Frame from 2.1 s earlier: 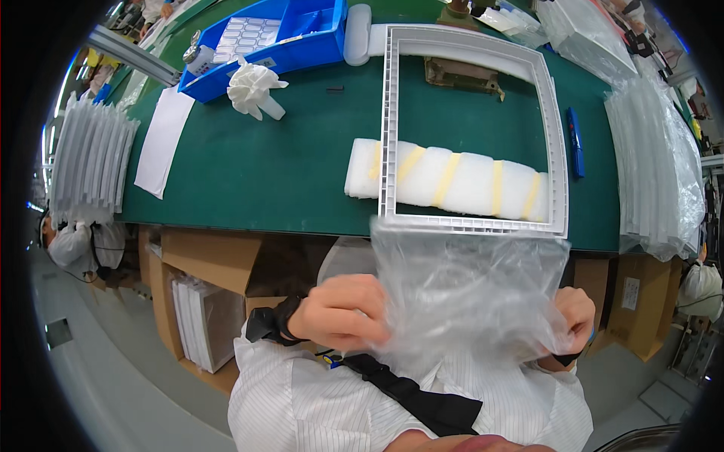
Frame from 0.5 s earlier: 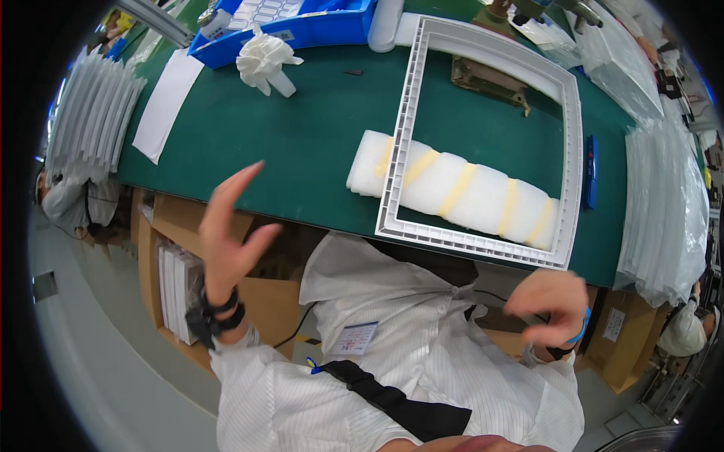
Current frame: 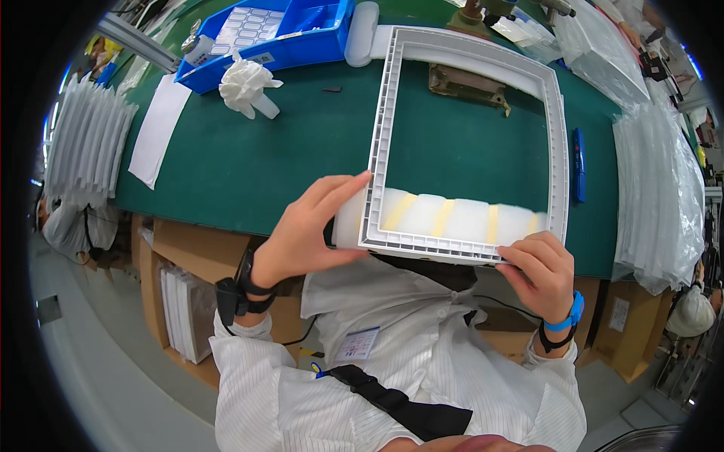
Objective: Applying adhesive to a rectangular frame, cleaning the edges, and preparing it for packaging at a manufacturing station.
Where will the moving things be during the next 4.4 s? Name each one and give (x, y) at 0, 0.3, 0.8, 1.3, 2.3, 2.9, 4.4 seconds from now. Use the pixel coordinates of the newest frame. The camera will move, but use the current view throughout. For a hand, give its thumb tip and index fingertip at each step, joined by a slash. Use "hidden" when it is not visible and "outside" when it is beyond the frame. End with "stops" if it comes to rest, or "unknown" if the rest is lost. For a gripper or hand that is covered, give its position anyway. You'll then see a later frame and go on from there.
thin silver rod of stacked magnets: (563, 127) (563, 127) (563, 127) (557, 117) (482, 50) (342, 18) (343, 70)
blue marker pen: (578, 165) (578, 165) (578, 165) hidden hidden (583, 153) (530, 86)
left hand: (357, 246)/(368, 171) (355, 251)/(365, 181) (341, 230)/(344, 154) (374, 70)/(388, 63) (483, 18)/(513, 17) unknown
right hand: (504, 264)/(507, 252) (497, 263)/(499, 249) (566, 219)/(569, 207) (557, 125)/(565, 129) (506, 91)/(508, 73) (579, 152)/(590, 149) (536, 97)/(525, 60)

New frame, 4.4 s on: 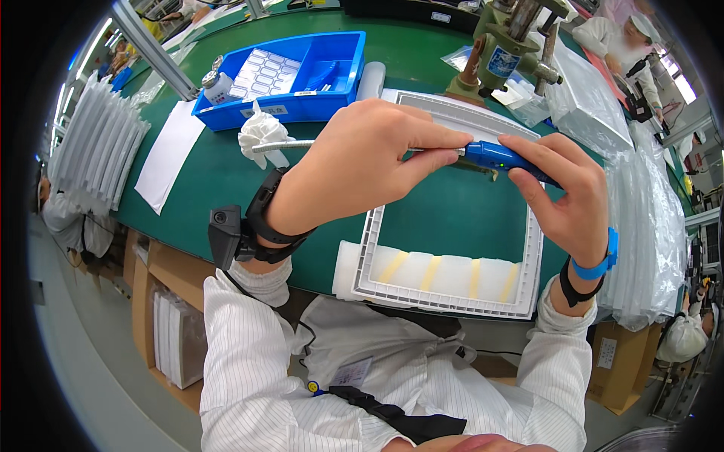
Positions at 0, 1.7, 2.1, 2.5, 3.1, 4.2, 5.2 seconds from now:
thin silver rod of stacked magnets: (356, 144) (518, 164) (507, 161) (502, 178) (531, 194) stops
blue marker pen: (515, 162) (467, 204) stops
left hand: (448, 158)/(473, 139) (476, 155)/(497, 125) (427, 141)/(470, 126) (441, 169)/(463, 157) (449, 191)/(444, 186) (457, 190)/(459, 185) (457, 181)/(452, 182)
right hand: (519, 173)/(511, 141) (529, 187)/(505, 159) (527, 172)/(516, 150) (497, 189)/(487, 161) (487, 200)/(482, 183) (497, 197)/(491, 182) (495, 191)/(489, 183)

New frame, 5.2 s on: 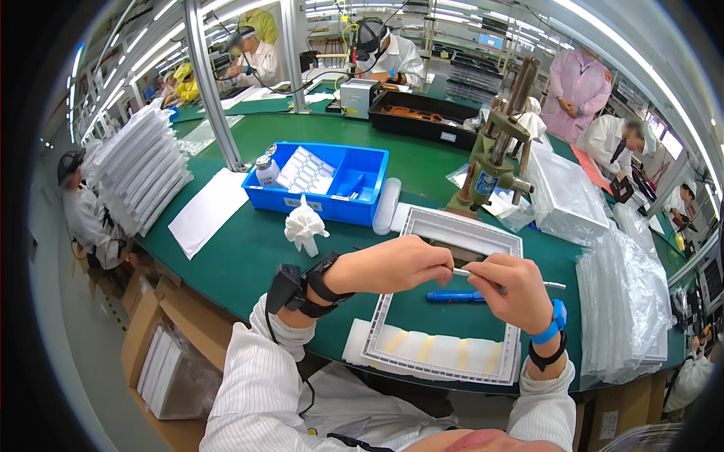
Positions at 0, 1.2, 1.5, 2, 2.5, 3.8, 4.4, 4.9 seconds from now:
left hand: (448, 272)/(445, 274) (396, 241)/(398, 238) (387, 261)/(390, 255) (384, 274)/(388, 269) (389, 269)/(392, 250) (392, 258)/(395, 237) (460, 269)/(457, 261) (459, 274)/(452, 268)

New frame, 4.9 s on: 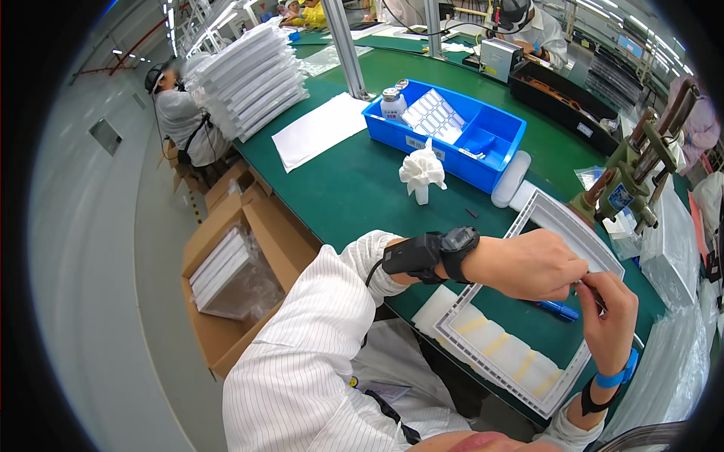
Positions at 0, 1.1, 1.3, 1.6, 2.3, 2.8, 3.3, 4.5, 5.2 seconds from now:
thin silver rod of stacked magnets: (609, 311) (605, 312) (598, 306) (596, 306) (603, 318) (602, 319) (629, 312) hidden hidden
left hand: (562, 285)/(558, 277) (546, 280)/(563, 277) (539, 268)/(558, 262) (542, 261)/(548, 262) (542, 283)/(557, 284) (553, 289)/(557, 290) (548, 290)/(554, 293) (478, 374)/(498, 377) (479, 373)/(498, 376)
right hand: (584, 286)/(586, 281) (569, 295)/(575, 282) (563, 288)/(567, 273) (563, 292)/(562, 282) (560, 302)/(565, 290) (566, 310)/(574, 309) (611, 293)/(610, 283) (617, 309)/(615, 299) (613, 309)/(612, 299)

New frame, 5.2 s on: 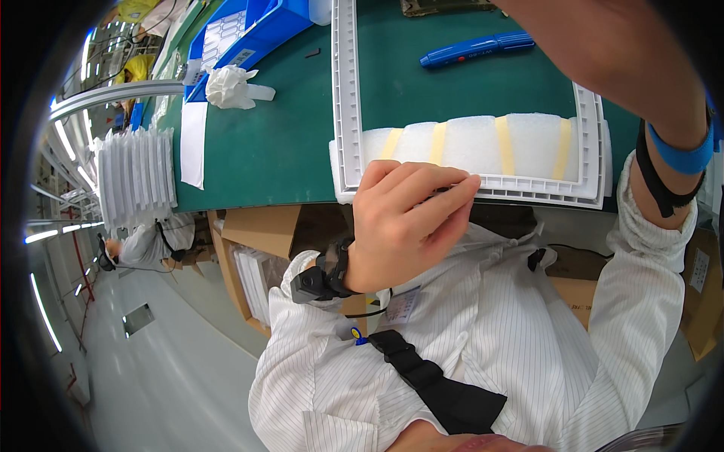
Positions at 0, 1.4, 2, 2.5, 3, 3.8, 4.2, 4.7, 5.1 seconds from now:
left hand: (451, 197)/(472, 186) (462, 203)/(464, 185) outside outside outside outside outside outside outside

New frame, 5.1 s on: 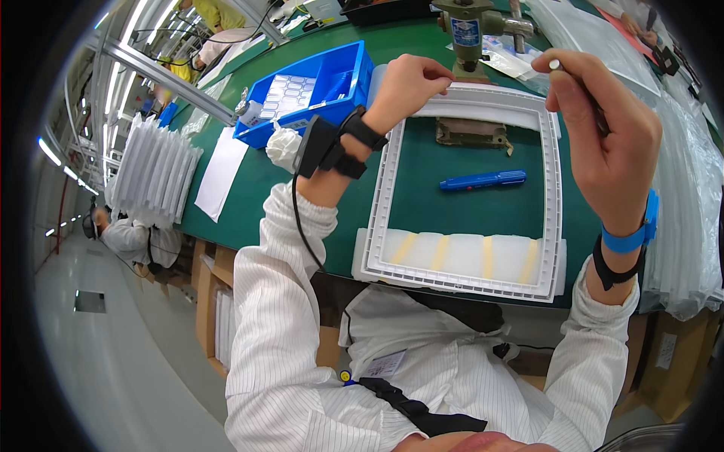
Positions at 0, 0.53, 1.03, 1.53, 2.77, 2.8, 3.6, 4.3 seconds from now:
thin silver rod of stacked magnets: (588, 99) (611, 98) (610, 97) (532, 124) (519, 136) (520, 136) (527, 143) hidden
left hand: (449, 81)/(450, 77) (470, 89)/(467, 86) (469, 96)/(476, 86) (450, 88)/(463, 71) (477, 122)/(491, 100) (477, 122)/(491, 100) (473, 119)/(489, 102) (556, 173)/(560, 170)
right hand: (564, 74)/(547, 58) (585, 71)/(567, 51) (584, 70)/(565, 53) (486, 106)/(479, 92) (497, 114)/(490, 107) (497, 114)/(490, 107) (499, 124)/(493, 116) (663, 73)/(649, 69)

